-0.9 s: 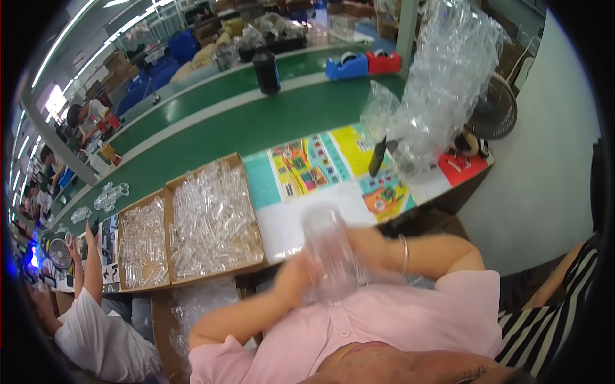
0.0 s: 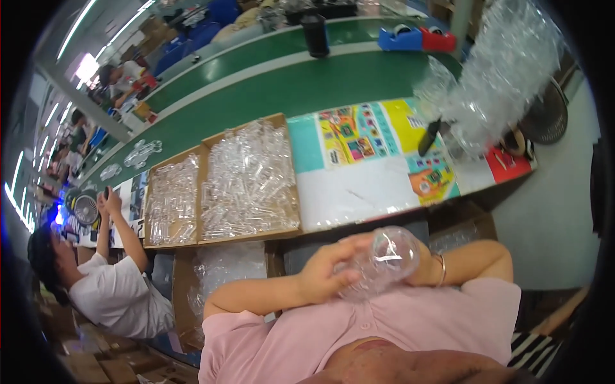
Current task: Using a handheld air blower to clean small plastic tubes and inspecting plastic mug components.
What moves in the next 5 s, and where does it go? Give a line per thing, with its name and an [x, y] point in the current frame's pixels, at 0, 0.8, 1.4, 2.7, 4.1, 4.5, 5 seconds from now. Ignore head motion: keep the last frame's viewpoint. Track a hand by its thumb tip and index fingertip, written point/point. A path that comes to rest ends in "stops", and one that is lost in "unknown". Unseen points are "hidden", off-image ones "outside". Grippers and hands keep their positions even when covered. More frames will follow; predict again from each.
clear plastic mug with tubes: [380, 263] [266, 103] [238, 104] [224, 105] stops
left hand: [354, 277]/[369, 244] [264, 129]/[261, 128] [219, 107]/[223, 110] [407, 235]/[413, 228] [464, 252]/[454, 245] [453, 254]/[447, 243] [436, 260]/[440, 243]
right hand: [385, 249]/[365, 243] [392, 189]/[396, 170] [376, 191]/[383, 179] [433, 279]/[431, 281] [468, 263]/[456, 263] [474, 248]/[466, 261] [488, 253]/[481, 255]

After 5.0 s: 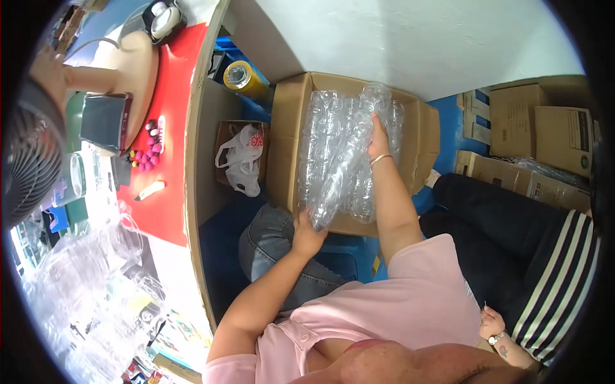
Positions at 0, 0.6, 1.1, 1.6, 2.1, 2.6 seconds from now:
long stack of wrapped clear plastic mugs: [348, 158] [322, 293] outside outside outside outside
left hand: [325, 230]/[307, 208] [287, 322]/[260, 315] outside unknown
right hand: [376, 112]/[371, 116] [515, 350]/[498, 210] outside [181, 365]/[181, 366] unknown

